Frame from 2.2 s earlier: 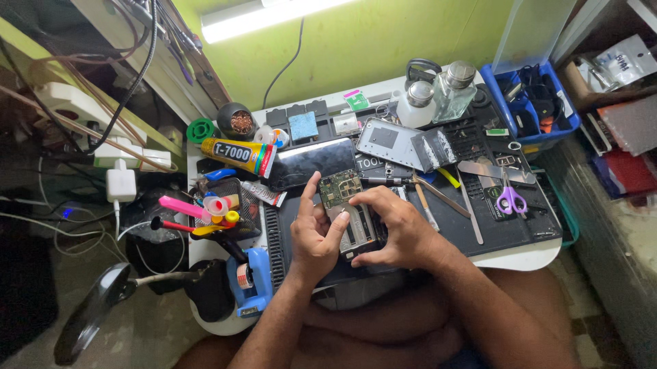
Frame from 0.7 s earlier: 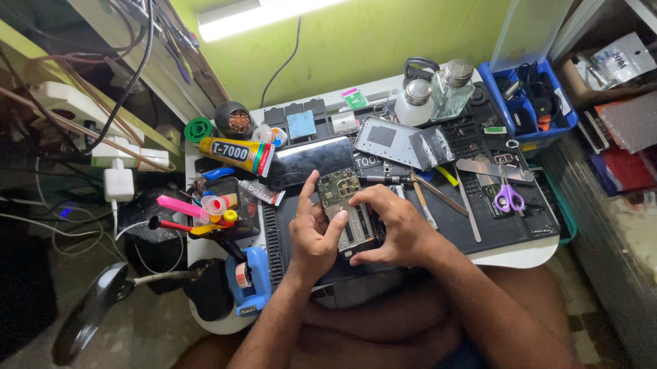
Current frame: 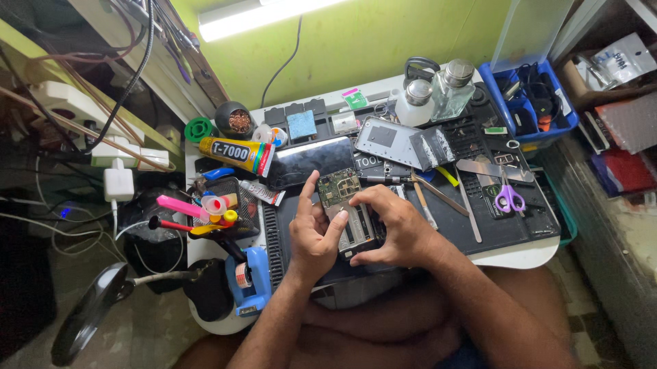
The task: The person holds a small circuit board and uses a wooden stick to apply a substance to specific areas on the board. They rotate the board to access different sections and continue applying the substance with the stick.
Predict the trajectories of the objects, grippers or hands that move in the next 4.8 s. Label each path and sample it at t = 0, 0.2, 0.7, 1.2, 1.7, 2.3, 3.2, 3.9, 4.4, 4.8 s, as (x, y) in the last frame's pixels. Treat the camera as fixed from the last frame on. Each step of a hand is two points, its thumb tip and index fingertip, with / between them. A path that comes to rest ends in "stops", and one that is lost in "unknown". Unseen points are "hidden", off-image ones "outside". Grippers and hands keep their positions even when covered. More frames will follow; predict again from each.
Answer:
opened phone frame with green circuit board: (346, 209) (346, 209) (345, 210) (345, 211) (346, 213) (347, 227) (346, 226) (348, 233) (365, 249) (361, 247)
metal tweezers: (441, 195) (441, 195) (441, 195) (441, 195) (441, 195) (441, 195) (441, 195) (439, 181) stops
left hand: (343, 213)/(315, 172) (342, 213)/(314, 173) (339, 215)/(313, 172) (343, 221)/(315, 172) (339, 212)/(322, 174) (335, 225)/(328, 181) (335, 225)/(328, 181) (335, 230)/(332, 185) (350, 250)/(364, 199) (348, 245)/(361, 196)
right hand: (352, 262)/(349, 202) (351, 262)/(348, 201) (351, 262)/(355, 199) (351, 261)/(351, 197) (350, 246)/(365, 221) (413, 185)/(400, 180) (519, 160)/(522, 163) (442, 188)/(442, 180) (422, 188)/(423, 180) (442, 185)/(444, 175)

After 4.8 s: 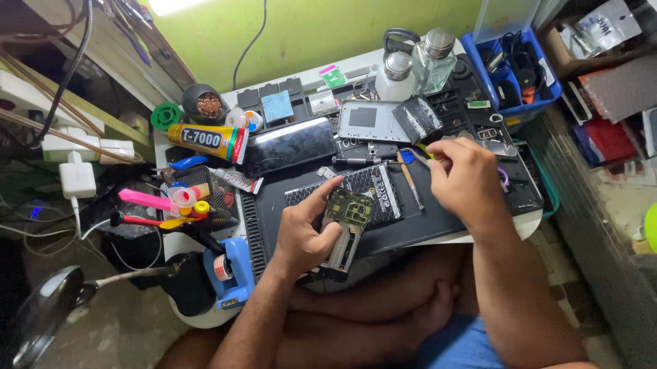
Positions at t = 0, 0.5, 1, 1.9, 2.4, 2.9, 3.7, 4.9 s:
opened phone frame with green circuit board: (344, 230) (338, 217) stops
wooden stick tool: (410, 180) (410, 180) (420, 171) (381, 181) (371, 199) (367, 207) stops
metal tweezers: (420, 157) (423, 158) (428, 164) (441, 177) stops
left hand: (331, 229)/(341, 177) (322, 212)/(319, 164) (322, 212)/(319, 166) (322, 210)/(312, 166) (322, 210)/(309, 167) (314, 215)/(310, 165) (312, 204)/(313, 167) (314, 199)/(313, 166)
right hand: (426, 162)/(427, 151) (430, 167)/(434, 163) (425, 183)/(426, 172) (355, 192)/(359, 184) (342, 203)/(350, 201) (337, 214)/(343, 212) stops

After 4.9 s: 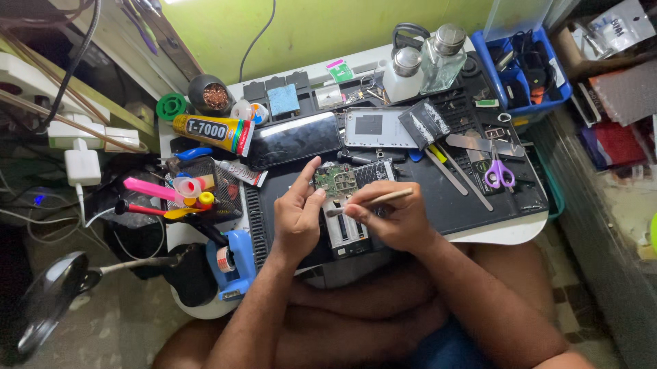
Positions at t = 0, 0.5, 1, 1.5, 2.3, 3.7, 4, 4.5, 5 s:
wooden stick tool: (374, 201) (380, 190) (377, 199) (407, 178) (390, 183) (384, 185) (378, 184) (377, 188) (386, 188)
left hand: (318, 193)/(318, 160) (317, 193)/(319, 159) (318, 194)/(319, 159) (318, 197)/(317, 161) (340, 210)/(317, 172) (334, 207)/(319, 174) stops
right hand: (344, 207)/(348, 208) (353, 187)/(358, 192) (350, 194)/(353, 197) (378, 175)/(377, 184) (359, 184)/(363, 186) (357, 187)/(353, 188) (356, 193)/(352, 195) (352, 195)/(351, 197) (354, 194)/(356, 192)

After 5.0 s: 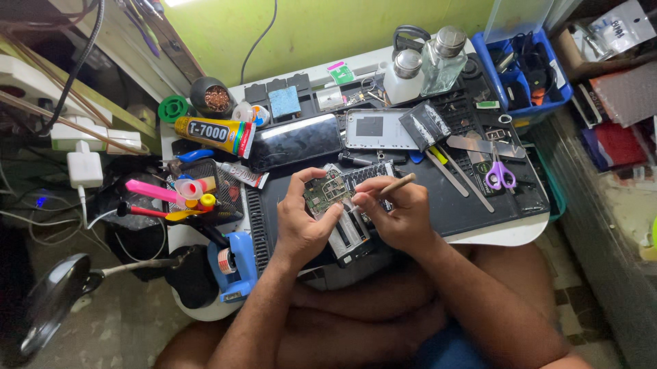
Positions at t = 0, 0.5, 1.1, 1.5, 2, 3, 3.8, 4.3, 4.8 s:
wooden stick tool: (387, 190) (383, 197) (385, 197) (386, 196) (386, 194) (393, 196) (396, 207) stops

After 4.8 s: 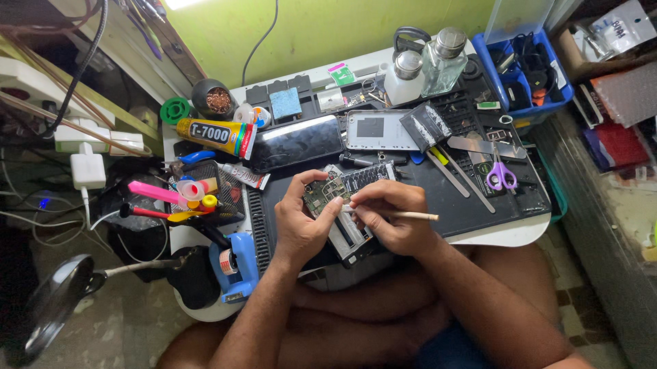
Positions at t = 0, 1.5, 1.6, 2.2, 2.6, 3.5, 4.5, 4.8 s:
wooden stick tool: (395, 213) (387, 222) (387, 220) (382, 221) (383, 209) (387, 203) (385, 197) (379, 223)
right hand: (357, 205)/(355, 203) (346, 212)/(347, 209) (345, 213)/(347, 211) (342, 213)/(346, 212) (343, 211)/(349, 208) (346, 204)/(350, 204) (350, 198)/(352, 197) (336, 227)/(342, 222)

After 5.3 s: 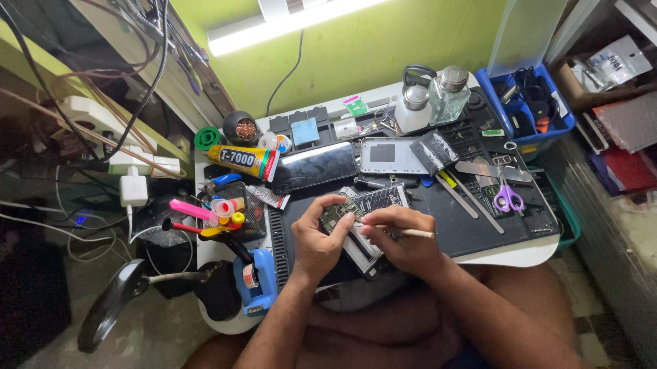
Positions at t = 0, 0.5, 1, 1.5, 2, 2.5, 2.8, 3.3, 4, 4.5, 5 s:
wooden stick tool: (397, 231) (394, 230) (400, 218) (404, 208) (400, 218) (399, 221) (401, 216) (397, 222) (399, 220) (400, 227) (408, 215)
right hand: (363, 224)/(366, 221) (361, 227)/(363, 222) (364, 222)/(369, 207) (375, 205)/(379, 202) (368, 214)/(372, 207) (369, 213)/(370, 208) (371, 210)/(372, 208) (367, 216)/(371, 212) (368, 215)/(370, 212) (369, 214)/(370, 211) (373, 209)/(372, 206)

